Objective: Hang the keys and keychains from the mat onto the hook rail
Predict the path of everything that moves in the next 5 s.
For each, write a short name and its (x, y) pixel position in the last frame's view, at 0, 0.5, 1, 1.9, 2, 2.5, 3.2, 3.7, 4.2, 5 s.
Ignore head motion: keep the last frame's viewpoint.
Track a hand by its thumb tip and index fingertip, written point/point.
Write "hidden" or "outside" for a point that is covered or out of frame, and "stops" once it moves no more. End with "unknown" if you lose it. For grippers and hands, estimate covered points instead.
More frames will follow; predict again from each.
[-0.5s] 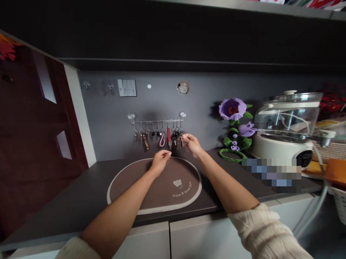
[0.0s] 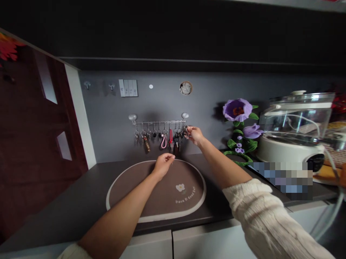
small bunch of silver keys: (137, 138) (137, 138) (137, 138) (137, 138) (137, 138) (137, 138) (143, 133) hidden hidden hidden
keychain with brown charm: (147, 143) (147, 143) (147, 143) (147, 143) (147, 143) (147, 143) (153, 142) (155, 136) (148, 149) (133, 180)
small black-headed key: (155, 136) (155, 136) (155, 136) (155, 136) (155, 136) (155, 136) hidden hidden hidden (146, 173)
key bunch with red strap and black fobs: (175, 140) (175, 140) (175, 140) (175, 140) (175, 140) (175, 140) (169, 139) (175, 136) (174, 120) (173, 179)
left hand: (175, 156)/(175, 158) (175, 156)/(175, 157) (174, 155)/(174, 156) (157, 167)/(136, 139) (152, 177)/(128, 145) (138, 144)/(126, 137) (154, 133)/(147, 131) (150, 126)/(149, 126) unknown
right hand: (187, 128)/(187, 128) (185, 129)/(185, 130) (184, 131)/(185, 132) (177, 158)/(189, 133) (174, 170)/(190, 138) (182, 135)/(190, 130) (169, 132)/(178, 130) (178, 122)/(182, 126) (178, 110)/(182, 112) (168, 148)/(174, 146)

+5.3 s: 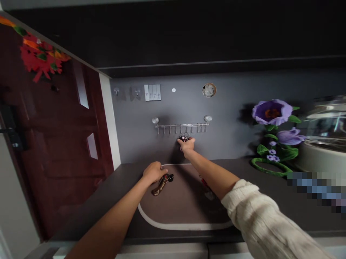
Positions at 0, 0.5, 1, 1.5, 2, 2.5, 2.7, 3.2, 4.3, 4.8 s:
small bunch of silver keys: hidden hidden (161, 173) (161, 173) (161, 173) (161, 173) (161, 173) (159, 172) (158, 164) (159, 158)
small black-headed key: (183, 138) (182, 148) (181, 161) (180, 179) (180, 179) hidden hidden hidden hidden hidden
keychain with pink loop strap: (185, 140) (189, 126) (191, 153) (193, 183) stops
left hand: (168, 170)/(162, 172) (164, 170)/(162, 172) (162, 165)/(160, 167) (147, 141)/(148, 159) (156, 144)/(154, 155) (157, 165)/(159, 166) (157, 169)/(158, 168) (157, 169)/(159, 169) (159, 157)/(159, 158) (158, 153)/(159, 155)
right hand: (179, 139)/(188, 138) (184, 123)/(185, 124) unknown

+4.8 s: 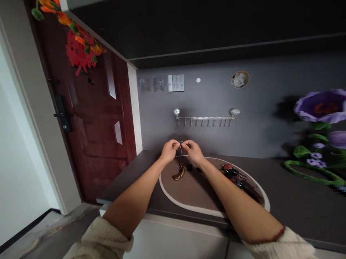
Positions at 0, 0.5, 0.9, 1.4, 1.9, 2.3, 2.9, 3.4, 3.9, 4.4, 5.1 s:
small bunch of silver keys: (181, 147) (181, 135) (179, 130) (178, 131) stops
silver keys on a ring: hidden hidden hidden hidden hidden hidden (183, 164) (184, 163) (183, 159) (184, 155) (184, 150)
left hand: (179, 144)/(180, 145) (174, 140)/(176, 141) (173, 140)/(175, 141) (172, 139)/(174, 140) (174, 142)/(175, 143) (179, 153)/(180, 153) (182, 162)/(182, 163) (182, 163)/(183, 162) (183, 156)/(183, 157) (184, 150)/(183, 150) (183, 147)/(182, 146)
right hand: (182, 144)/(182, 145) (183, 132)/(183, 134) (181, 125)/(181, 127) (180, 125)/(180, 126) (181, 129)/(181, 130) (185, 146)/(184, 146) (187, 163)/(186, 164) (186, 162)/(186, 164) (186, 154)/(184, 155) (185, 148)/(185, 150) (185, 148)/(185, 148)

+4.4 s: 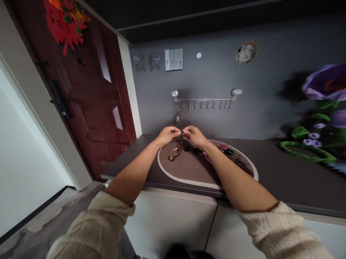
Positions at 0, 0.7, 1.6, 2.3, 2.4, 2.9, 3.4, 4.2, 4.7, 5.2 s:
silver keys on a ring: (182, 137) (181, 132) (184, 113) stops
keychain with brown charm: (175, 154) (175, 154) (175, 154) (175, 154) (175, 154) (175, 154) (175, 154) (175, 154) (177, 150) (175, 147)
left hand: (182, 132)/(181, 133) (182, 129)/(181, 129) (181, 129)/(181, 129) (179, 128)/(179, 128) (179, 128)/(179, 128) (179, 129)/(179, 129) (182, 138)/(182, 138) (185, 144)/(184, 145) (185, 138)/(184, 140) (184, 135)/(185, 135)
right hand: (184, 131)/(183, 132) (183, 130)/(184, 131) (187, 110)/(186, 111) (186, 111)/(185, 110) (186, 111)/(186, 111) (186, 114)/(186, 114) (185, 138)/(185, 139) (186, 146)/(186, 147) (186, 139)/(187, 140) (187, 132)/(187, 134)

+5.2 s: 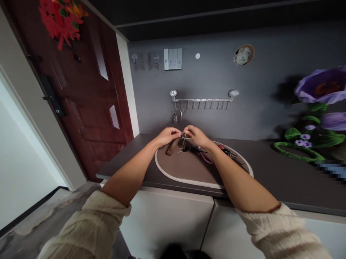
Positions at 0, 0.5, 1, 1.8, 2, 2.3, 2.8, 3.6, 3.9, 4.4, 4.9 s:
keychain with brown charm: (173, 146) (174, 144) (175, 142) (184, 139) (185, 138) (187, 129) (187, 119) (188, 121) stops
left hand: (182, 135)/(183, 135) (183, 132)/(182, 132) (182, 131)/(182, 130) (183, 129)/(183, 129) (181, 126)/(182, 127) (177, 124)/(177, 125) (179, 128)/(179, 129) (179, 129)/(179, 130) (181, 131)/(181, 132) (186, 141)/(185, 142) (187, 150)/(187, 149)
right hand: (184, 131)/(184, 134) (184, 127)/(184, 129) (183, 129)/(181, 127) (185, 127)/(185, 127) (185, 126)/(184, 127) (186, 117)/(186, 119) (188, 107)/(189, 109) (188, 110)/(189, 113) (189, 116)/(189, 116) (190, 134)/(190, 132) (190, 146)/(189, 146)

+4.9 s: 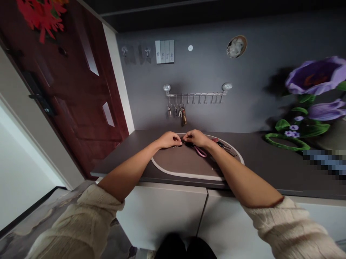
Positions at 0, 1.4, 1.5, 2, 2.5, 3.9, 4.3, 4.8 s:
small black-headed key: (182, 142) (181, 134) (181, 133) (184, 131) (191, 117) (189, 109) stops
left hand: (182, 144)/(182, 144) (181, 130)/(181, 130) (181, 130)/(181, 130) (181, 129)/(181, 129) (181, 130)/(181, 131) (181, 128)/(181, 129) (184, 127)/(185, 127) (184, 137)/(185, 137)
right hand: (185, 141)/(184, 141) (182, 131)/(182, 132) (182, 131)/(183, 132) (186, 128)/(187, 130) (193, 114)/(193, 115) (193, 108)/(191, 109) (193, 122)/(192, 122) (188, 140)/(189, 141)

